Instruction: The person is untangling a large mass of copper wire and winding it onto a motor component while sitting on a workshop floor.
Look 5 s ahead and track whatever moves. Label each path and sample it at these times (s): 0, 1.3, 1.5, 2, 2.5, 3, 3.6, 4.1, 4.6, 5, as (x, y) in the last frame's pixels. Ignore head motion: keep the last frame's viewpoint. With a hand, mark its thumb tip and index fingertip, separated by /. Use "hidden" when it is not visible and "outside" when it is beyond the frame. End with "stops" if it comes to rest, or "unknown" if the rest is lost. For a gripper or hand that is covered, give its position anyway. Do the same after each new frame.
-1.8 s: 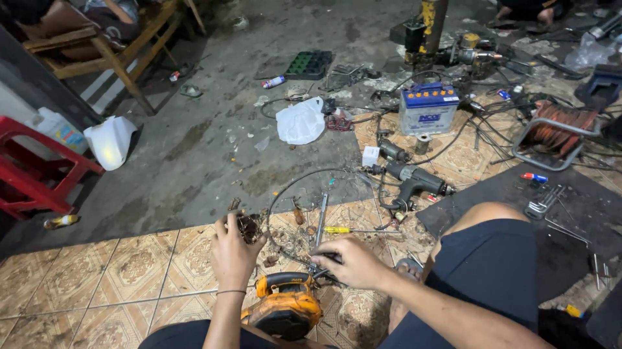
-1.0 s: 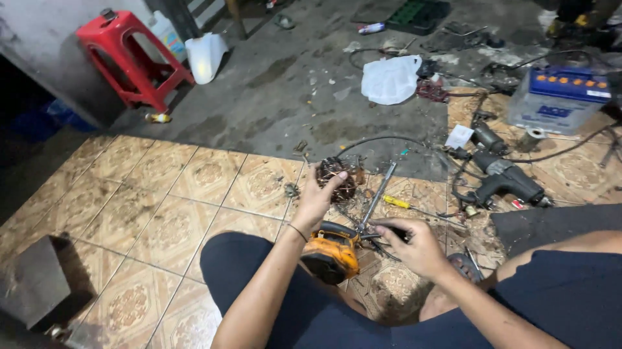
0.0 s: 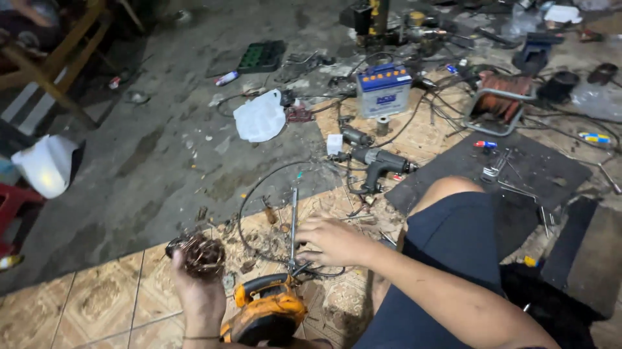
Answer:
ball of tangled copper wire: (202, 255) (293, 287) (299, 291) (286, 295) (258, 274) (225, 254) (237, 251) (271, 257) (277, 250) (281, 246)
left hand: (178, 255)/(192, 242) (302, 302)/(293, 247) (313, 309)/(298, 247) (295, 324)/(292, 263) (280, 291)/(258, 257) (249, 254)/(207, 240) (228, 257)/(213, 251) (260, 258)/(250, 241) (271, 255)/(257, 245) (295, 255)/(248, 226)
right hand: (299, 259)/(298, 245) (304, 249)/(309, 248) (305, 257)/(311, 253) (317, 260)/(317, 236) (319, 236)/(319, 230) (290, 268)/(272, 259) (271, 290)/(274, 225) (283, 282)/(281, 229) (287, 261)/(296, 230) (282, 256)/(295, 221)

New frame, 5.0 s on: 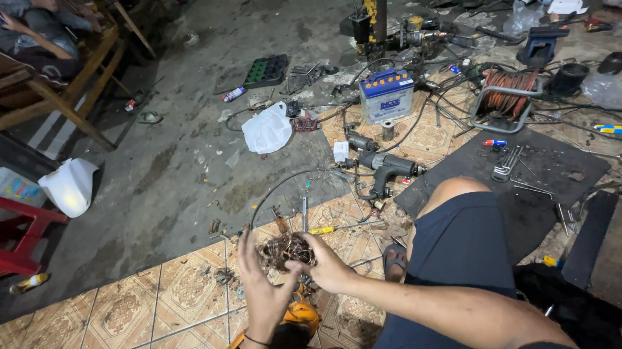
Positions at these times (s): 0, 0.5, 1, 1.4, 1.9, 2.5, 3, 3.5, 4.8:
ball of tangled copper wire: (287, 253) (287, 262) (247, 261) (253, 278) (284, 335) (279, 308) (240, 261) (236, 263) (202, 260)
left hand: (300, 261)/(254, 234) (294, 260)/(281, 242) (230, 260)/(231, 243) (230, 264)/(254, 243) (279, 333)/(311, 327) (288, 300)/(279, 283) (249, 256)/(223, 249) (229, 255)/(222, 244) (176, 268)/(175, 268)
right hand: (287, 263)/(300, 229) (296, 278)/(289, 239) (293, 266)/(284, 237) (296, 268)/(302, 266) (338, 289)/(339, 280) (311, 242)/(317, 235) (295, 274)/(284, 262) (283, 272)/(266, 259) (279, 277)/(268, 273)

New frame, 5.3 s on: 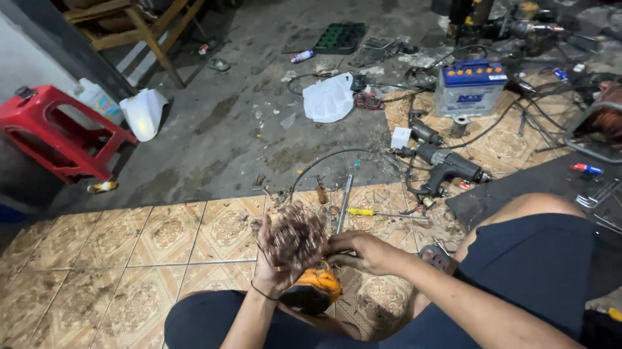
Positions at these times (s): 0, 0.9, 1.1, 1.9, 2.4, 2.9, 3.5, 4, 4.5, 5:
ball of tangled copper wire: (294, 238) (322, 278) (308, 246) (283, 224) (268, 222) (258, 230) (329, 260) (328, 264) (325, 260) (313, 249)
left hand: (261, 221)/(301, 217) (334, 279)/(323, 251) (321, 251)/(308, 237) (305, 233)/(259, 212) (267, 231)/(243, 205) (230, 226)/(262, 201) (333, 269)/(338, 233) (336, 272)/(332, 237) (333, 265)/(329, 233) (329, 267)/(317, 227)
right hand: (330, 260)/(322, 256) (345, 245)/(358, 243) (335, 247)/(338, 237) (328, 274)/(324, 237) (337, 235)/(338, 194) (330, 270)/(321, 268) (354, 244)/(351, 238) (356, 251)/(349, 245) (352, 239)/(346, 233) (372, 223)/(370, 218)

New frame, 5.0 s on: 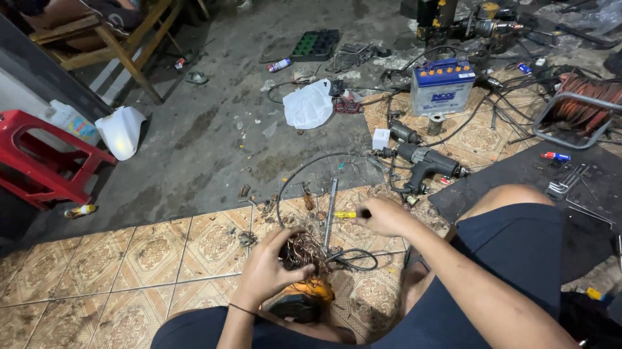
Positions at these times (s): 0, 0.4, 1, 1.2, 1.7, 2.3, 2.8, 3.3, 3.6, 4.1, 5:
ball of tangled copper wire: (299, 253) (277, 238) (238, 217) (237, 216) (281, 232) (320, 296) (307, 276) (284, 232) (278, 226) (247, 221) (287, 228)
left hand: (317, 269)/(302, 230) (302, 242)/(273, 214) (243, 214)/(209, 207) (235, 218)/(209, 210) (248, 226)/(282, 209) (323, 298)/(332, 265) (318, 281)/(311, 244) (308, 245)/(276, 213) (302, 237)/(266, 206) (270, 216)/(227, 207) (260, 227)/(283, 219)
right hand: (357, 223)/(356, 218) (337, 224)/(337, 219) (319, 240)/(308, 228) (315, 251)/(299, 246) (318, 260)/(319, 262) (351, 259)/(362, 248) (336, 243)/(339, 237) (333, 235)/(325, 219) (336, 224)/(333, 215) (322, 239)/(308, 223) (312, 264)/(316, 269)

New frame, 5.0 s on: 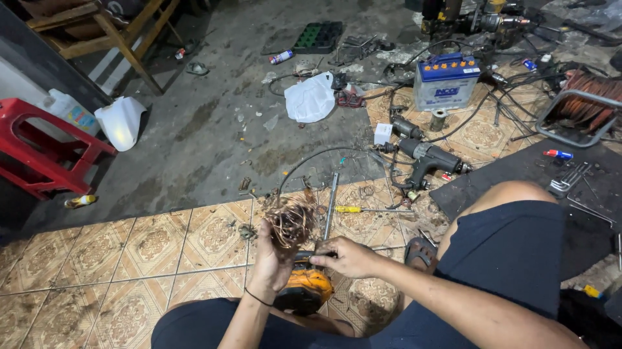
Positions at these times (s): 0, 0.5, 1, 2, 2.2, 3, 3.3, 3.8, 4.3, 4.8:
ball of tangled copper wire: (289, 224) (325, 263) (322, 277) (310, 283) (306, 259) (261, 221) (239, 217) (234, 216) (186, 221) (185, 230)
left hand: (262, 222)/(284, 214) (302, 235)/(324, 248) (307, 249)/(322, 258) (319, 276)/(306, 256) (322, 271)/(304, 242) (289, 219)/(243, 205) (270, 213)/(222, 208) (249, 213)/(211, 213) (149, 243)/(180, 206) (142, 245)/(182, 206)
right hand: (314, 260)/(318, 265) (351, 256)/(345, 247) (346, 275)/(353, 271) (338, 253)/(340, 248) (340, 250)/(332, 243) (331, 244)/(324, 229) (330, 236)/(327, 235) (321, 259)/(318, 258) (322, 276)/(321, 278) (348, 216)/(345, 219)

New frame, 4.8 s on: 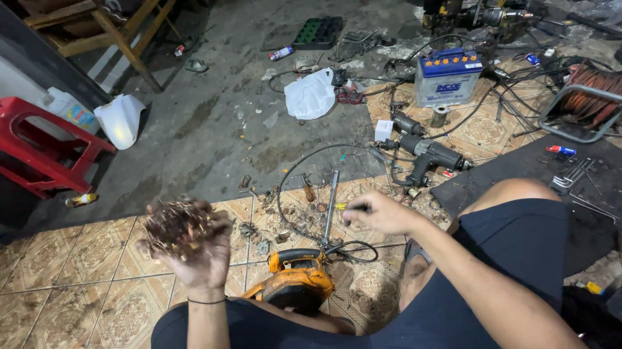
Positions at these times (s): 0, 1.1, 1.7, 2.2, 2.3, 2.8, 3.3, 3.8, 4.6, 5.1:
ball of tangled copper wire: (181, 229) (255, 213) (218, 213) (289, 274) (298, 278) (309, 294) (302, 286) (268, 226) (269, 220) (285, 242)
left hand: (138, 245)/(178, 205) (267, 211)/(241, 203) (189, 226)/(214, 208) (293, 262)/(301, 239) (313, 272)/(304, 250) (319, 307)/(321, 264) (309, 299)/(307, 256) (298, 237)/(261, 214) (230, 216)/(262, 206) (245, 233)/(291, 224)
right hand: (346, 214)/(343, 216) (313, 259)/(301, 246) (308, 277)/(290, 272) (330, 254)/(327, 252) (333, 254)/(330, 253) (337, 261)/(323, 246) (339, 235)/(333, 221) (339, 232)/(337, 213) (311, 260)/(307, 255) (328, 239)/(327, 226)

